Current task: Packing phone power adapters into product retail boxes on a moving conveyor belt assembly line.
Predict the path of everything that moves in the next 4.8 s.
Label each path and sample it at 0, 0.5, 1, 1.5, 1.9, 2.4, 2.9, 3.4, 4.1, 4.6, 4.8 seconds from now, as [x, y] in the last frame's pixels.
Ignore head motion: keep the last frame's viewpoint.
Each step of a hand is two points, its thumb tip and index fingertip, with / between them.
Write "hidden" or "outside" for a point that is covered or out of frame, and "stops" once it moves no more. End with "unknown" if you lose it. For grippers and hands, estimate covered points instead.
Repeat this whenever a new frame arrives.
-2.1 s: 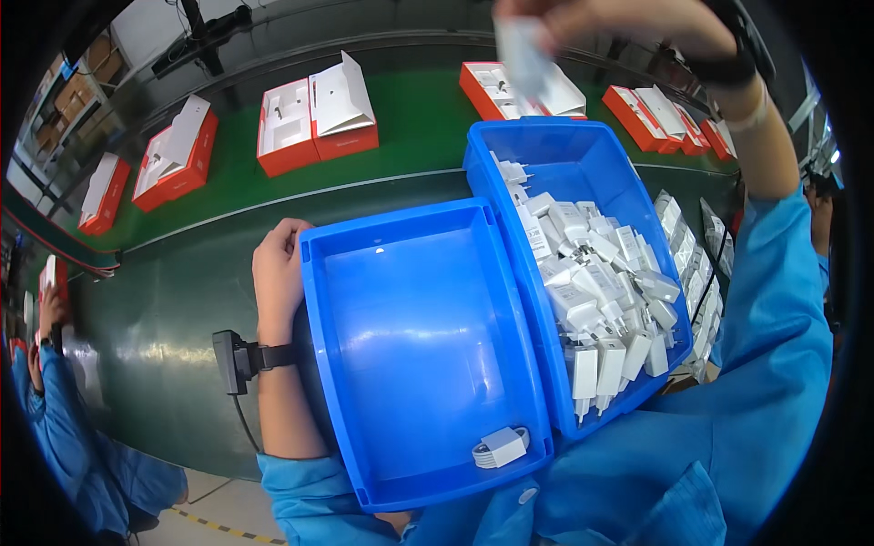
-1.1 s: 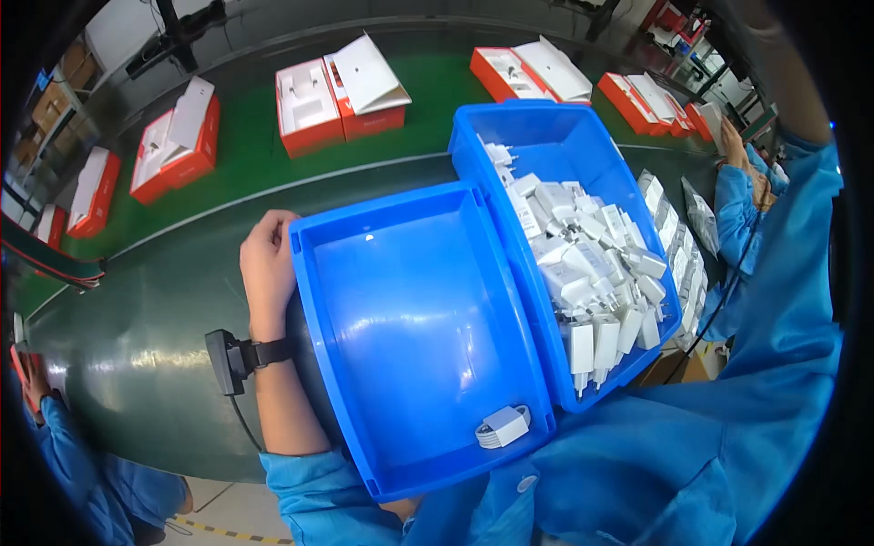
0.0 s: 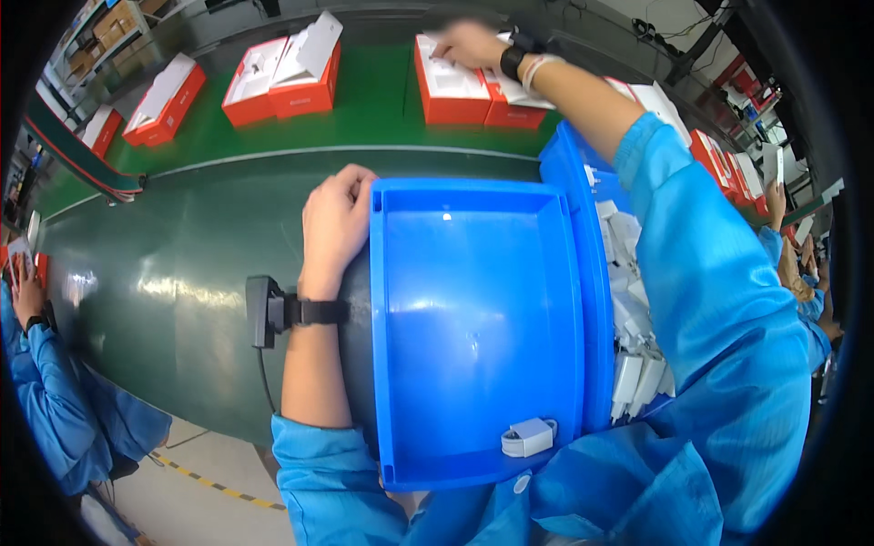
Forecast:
coiled white cable: [529, 437] [545, 439] [474, 161] [513, 88] hidden hidden hidden hidden hidden hidden hidden
clear plastic cable bag: [714, 313] [714, 313] [714, 313] [714, 313] [714, 313] [677, 311] [680, 313] [703, 313] [787, 318] hidden hidden
left hand: [368, 181]/[366, 183] [375, 168]/[375, 171] [366, 172]/[366, 179] [368, 173]/[368, 179] [342, 175]/[351, 185] [271, 148]/[281, 146] [727, 379]/[725, 374] [712, 381]/[705, 360] [808, 288]/[796, 303] unknown
right hand: [442, 57]/[441, 54] [539, 424]/[524, 428] [497, 170]/[451, 143] [520, 103]/[508, 85] [713, 123]/[697, 102] [707, 368]/[689, 371] [702, 375]/[695, 373] [720, 360]/[714, 368] [806, 287]/[799, 293] unknown

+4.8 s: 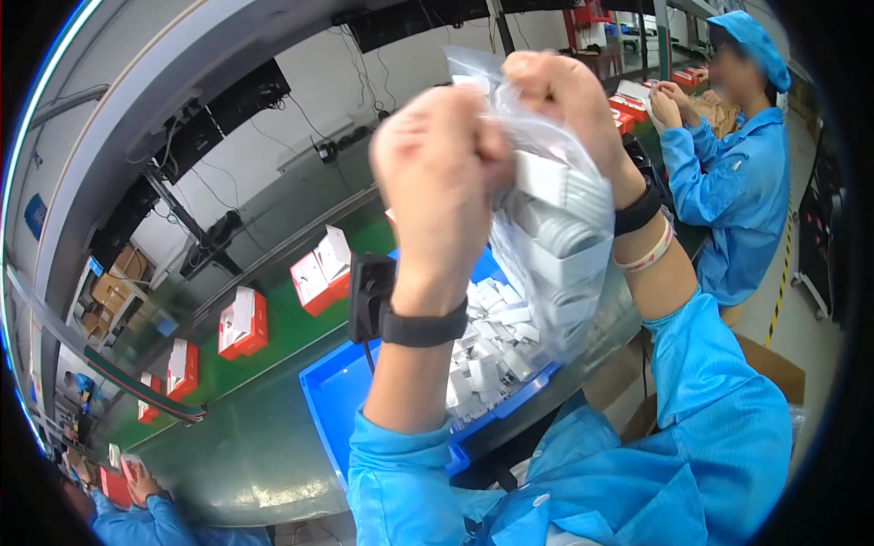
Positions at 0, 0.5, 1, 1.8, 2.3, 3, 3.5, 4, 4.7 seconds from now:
clear plastic cable bag: [546, 218] [283, 456] [421, 468] [309, 446] [249, 479] hidden hidden [716, 201] hidden
left hand: [461, 85]/[482, 132] [246, 451]/[268, 349] [326, 488]/[361, 455] [305, 472]/[300, 460] [285, 474]/[279, 449] [256, 448]/[254, 399] [269, 402]/[272, 375] [303, 410]/[287, 382] [326, 370]/[285, 318]
right hand: [511, 60]/[540, 102] [200, 113]/[255, 166] [274, 357]/[294, 368] [304, 437]/[289, 424] [215, 391]/[207, 389] unknown

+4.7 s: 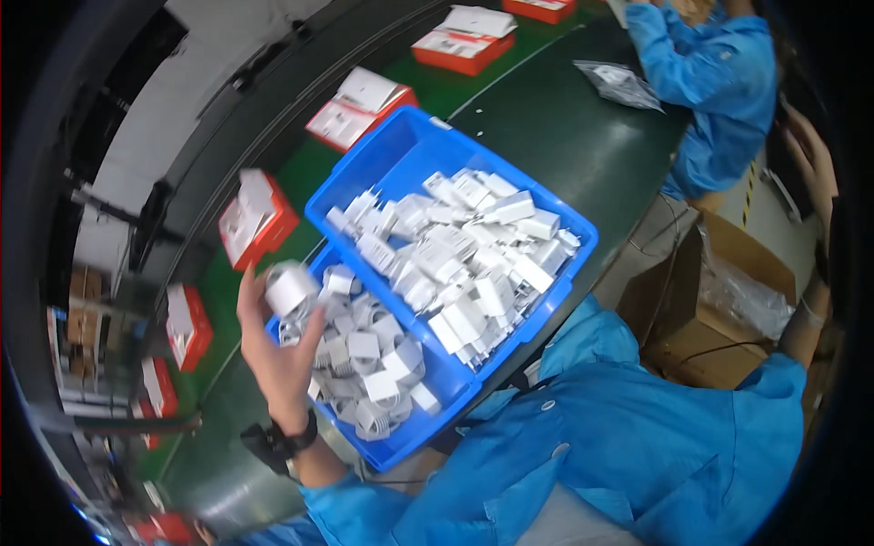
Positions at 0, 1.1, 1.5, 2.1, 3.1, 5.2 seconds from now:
coiled white cable: [289, 289] [348, 180] [389, 94] hidden hidden hidden
left hand: [325, 301]/[264, 258] [366, 194]/[317, 141] [285, 271]/[265, 255] [277, 355]/[277, 356] [278, 349]/[282, 351] [276, 361]/[281, 365]
right hand: [811, 163]/[809, 134] [354, 178]/[340, 169] [389, 91]/[373, 89] [373, 104]/[369, 102] [411, 174]/[391, 184] [421, 200]/[443, 183]

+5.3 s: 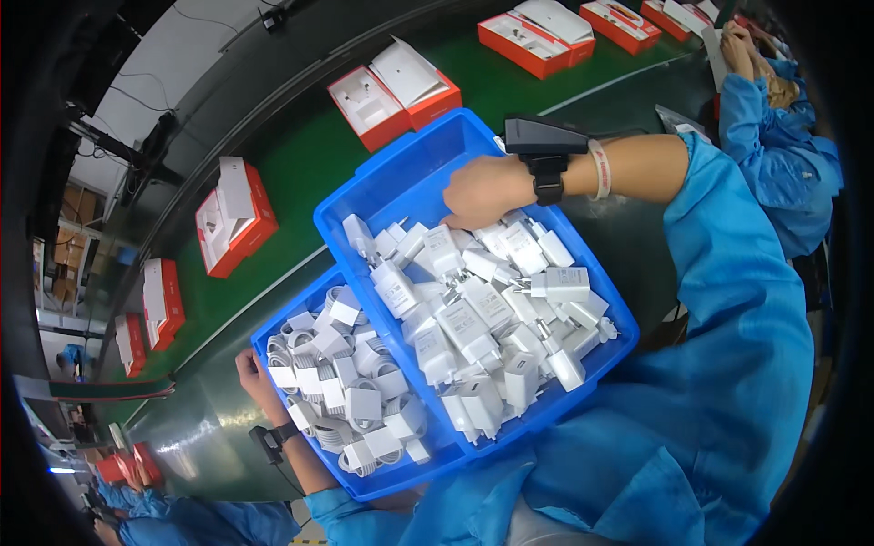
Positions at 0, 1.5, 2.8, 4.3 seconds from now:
left hand: [253, 352]/[257, 356] [261, 356]/[265, 356] [263, 346]/[268, 348] [258, 311]/[262, 312]
right hand: [453, 226]/[480, 209] [385, 61]/[388, 54] [378, 113]/[354, 95] [410, 124]/[363, 96]

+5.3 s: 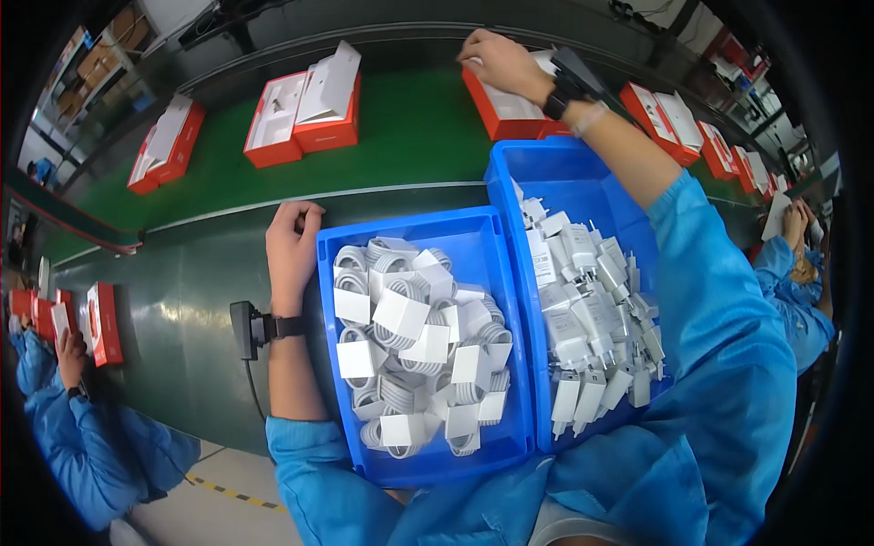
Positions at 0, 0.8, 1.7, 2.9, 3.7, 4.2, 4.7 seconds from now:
coiled white cable: hidden [516, 84] [551, 110] hidden hidden hidden hidden
white power adapter: hidden hidden hidden [541, 104] [407, 62] [424, 55] hidden
right hand: [466, 71]/[465, 67] [526, 95]/[521, 75] [554, 120]/[554, 106] [542, 122]/[538, 87] [395, 65]/[407, 41] [412, 54]/[426, 31] [435, 72]/[444, 62]

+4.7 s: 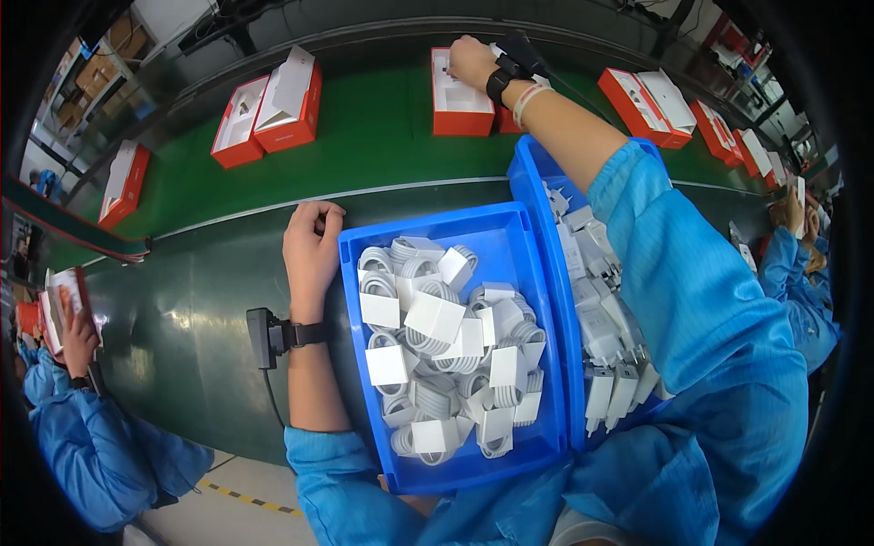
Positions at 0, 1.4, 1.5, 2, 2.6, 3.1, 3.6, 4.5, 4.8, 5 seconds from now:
coiled white cable: [434, 318] [521, 77] [528, 86] hidden hidden hidden hidden hidden hidden hidden
white power adapter: hidden hidden hidden hidden [565, 218] [547, 80] outside [394, 62] [402, 62] [412, 55]
right hand: [447, 72]/[455, 62] [526, 83]/[508, 56] [531, 95]/[514, 70] [534, 112]/[528, 100] [583, 228]/[559, 214] [567, 81]/[536, 50] outside [389, 63]/[390, 46] [399, 67]/[397, 46] [413, 60]/[410, 42]

